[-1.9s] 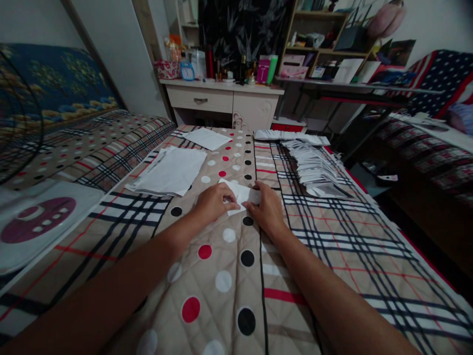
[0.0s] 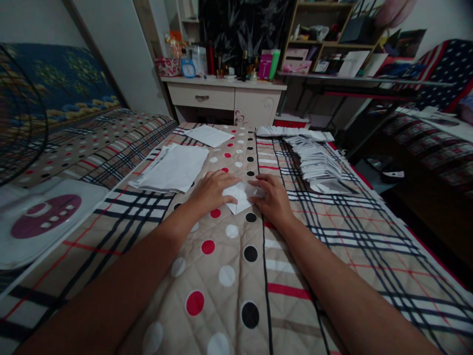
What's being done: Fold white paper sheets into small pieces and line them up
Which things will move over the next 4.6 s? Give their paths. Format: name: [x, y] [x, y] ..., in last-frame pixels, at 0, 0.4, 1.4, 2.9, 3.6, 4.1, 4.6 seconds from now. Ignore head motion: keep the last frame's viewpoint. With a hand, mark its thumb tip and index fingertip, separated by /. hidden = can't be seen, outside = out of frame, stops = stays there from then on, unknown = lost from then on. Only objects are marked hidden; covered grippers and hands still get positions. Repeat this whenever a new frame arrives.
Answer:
left hand: [235, 201]/[242, 181] [236, 200]/[235, 195] [237, 194]/[232, 185] [220, 191]/[228, 196] [218, 198]/[229, 201] [228, 200]/[229, 200] [228, 190]/[224, 193]
right hand: [253, 196]/[249, 184] [254, 200]/[250, 199] [250, 194]/[251, 195] [268, 201]/[259, 199] [262, 217]/[258, 215] [255, 210]/[256, 211] [257, 200]/[259, 201]

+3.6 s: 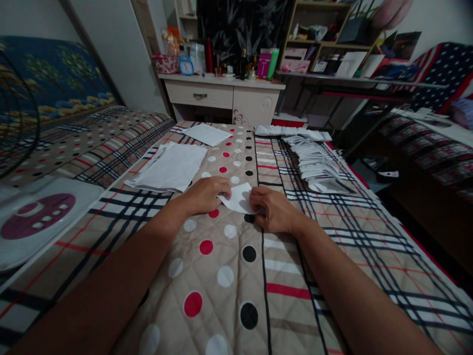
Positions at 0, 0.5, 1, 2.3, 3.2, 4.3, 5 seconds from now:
folded white paper sheet: [238, 198] [239, 197] [240, 194] [240, 195] [243, 174] [240, 179] [238, 181]
left hand: [216, 198]/[228, 201] [226, 199]/[228, 199] [226, 190]/[223, 192] [226, 192]/[223, 186] [240, 180]/[236, 185] [240, 183]/[239, 187] [240, 184]/[239, 188]
right hand: [260, 217]/[257, 215] [254, 209]/[255, 211] [256, 200]/[258, 201] [255, 204]/[261, 200] [258, 182]/[265, 186] [261, 183]/[262, 184] [252, 189]/[254, 193]

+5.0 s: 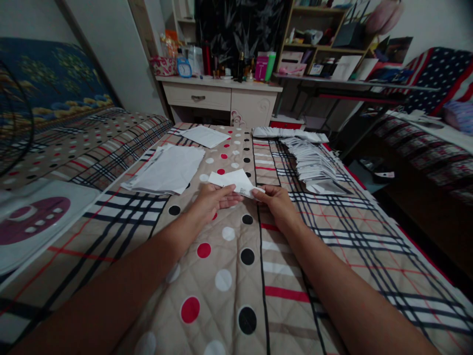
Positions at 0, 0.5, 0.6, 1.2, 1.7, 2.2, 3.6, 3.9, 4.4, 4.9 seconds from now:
folded white paper sheet: [236, 182] [233, 182] [233, 182] [233, 180] [234, 180] [240, 174] [243, 173] [239, 178] [241, 176] [241, 174]
left hand: [238, 186]/[237, 190] [238, 189]/[239, 190] [238, 189]/[239, 190] [241, 189]/[240, 191] [248, 192]/[242, 191] [237, 182]/[229, 179] [242, 181]/[237, 184] [251, 190]/[247, 192] [221, 172]/[222, 179] [239, 186]/[230, 165]
right hand: [250, 191]/[252, 195] [248, 194]/[253, 198] [247, 194]/[254, 199] [247, 196]/[257, 192] [244, 196]/[249, 195] [255, 187]/[259, 187] [263, 181]/[263, 187] [249, 188]/[251, 194] [259, 184]/[252, 193] [262, 187]/[258, 193]

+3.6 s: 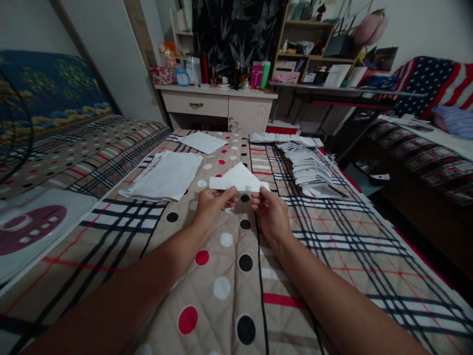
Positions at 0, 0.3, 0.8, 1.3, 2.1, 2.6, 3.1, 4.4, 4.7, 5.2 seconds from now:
folded white paper sheet: [239, 178] [236, 183] [238, 181] [238, 179] [233, 182] [223, 191] [228, 198] [243, 199] [237, 197] [232, 208]
left hand: [239, 187]/[234, 190] [248, 195]/[244, 197] [218, 178]/[220, 185] [236, 192]/[227, 171] [236, 192]/[230, 172] [233, 188]/[229, 174] [234, 202]/[238, 194] [234, 208]/[234, 209] [235, 197]/[224, 198] [237, 193]/[234, 190]
right hand: [260, 186]/[259, 192] [245, 193]/[248, 199] [256, 190]/[249, 199] [259, 192]/[255, 198] [255, 194]/[249, 201] [232, 211]/[231, 225] [227, 210]/[233, 196] [253, 199]/[254, 203] [252, 189]/[250, 204] [237, 204]/[239, 206]

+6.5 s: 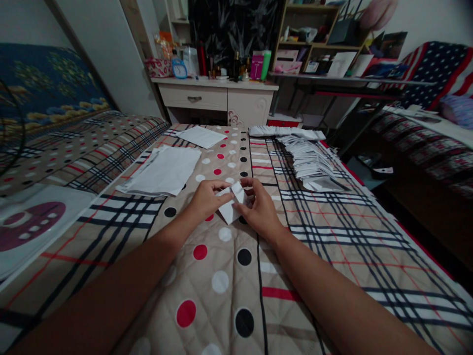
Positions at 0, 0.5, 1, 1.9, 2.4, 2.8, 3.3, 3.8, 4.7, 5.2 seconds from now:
folded white paper sheet: [231, 202] [231, 211] [234, 212] [235, 201] [227, 208] [236, 200] [240, 202] [241, 204] [238, 207] [240, 215]
left hand: [237, 195]/[236, 190] [232, 197]/[234, 198] [241, 190]/[235, 198] [235, 185]/[234, 181] [228, 192]/[222, 185] [236, 194]/[233, 179] [239, 207]/[244, 180] [235, 194]/[241, 196] [240, 191]/[244, 192] [250, 209]/[243, 202]
right hand: [238, 202]/[240, 184] [241, 206]/[231, 194] [237, 195]/[239, 198] [250, 184]/[243, 187] [232, 202]/[234, 191] [241, 192]/[243, 192] [246, 188]/[246, 197] [244, 189]/[245, 197] [246, 188]/[247, 201] [244, 189]/[250, 206]

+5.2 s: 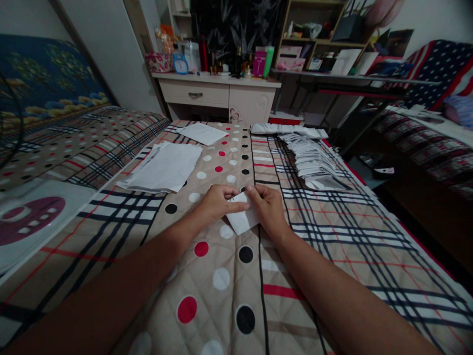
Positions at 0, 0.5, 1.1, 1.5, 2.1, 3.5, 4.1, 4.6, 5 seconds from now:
folded white paper sheet: [242, 213] [234, 207] [233, 198] [238, 195] [239, 196] [237, 198] [238, 197] [238, 196] [237, 190]
left hand: [252, 207]/[245, 200] [238, 183]/[230, 199] [240, 189]/[222, 194] [231, 188]/[233, 190] [234, 196]/[234, 184] [223, 200]/[232, 205] [230, 201]/[225, 192] [226, 195]/[224, 196] [222, 188]/[224, 184]
right hand: [246, 187]/[252, 204] [242, 188]/[247, 202] [243, 191]/[251, 204] [251, 185]/[259, 202] [250, 195]/[250, 189] [251, 205]/[245, 208] [246, 202]/[253, 192] [251, 197]/[253, 201] [249, 190]/[251, 185]

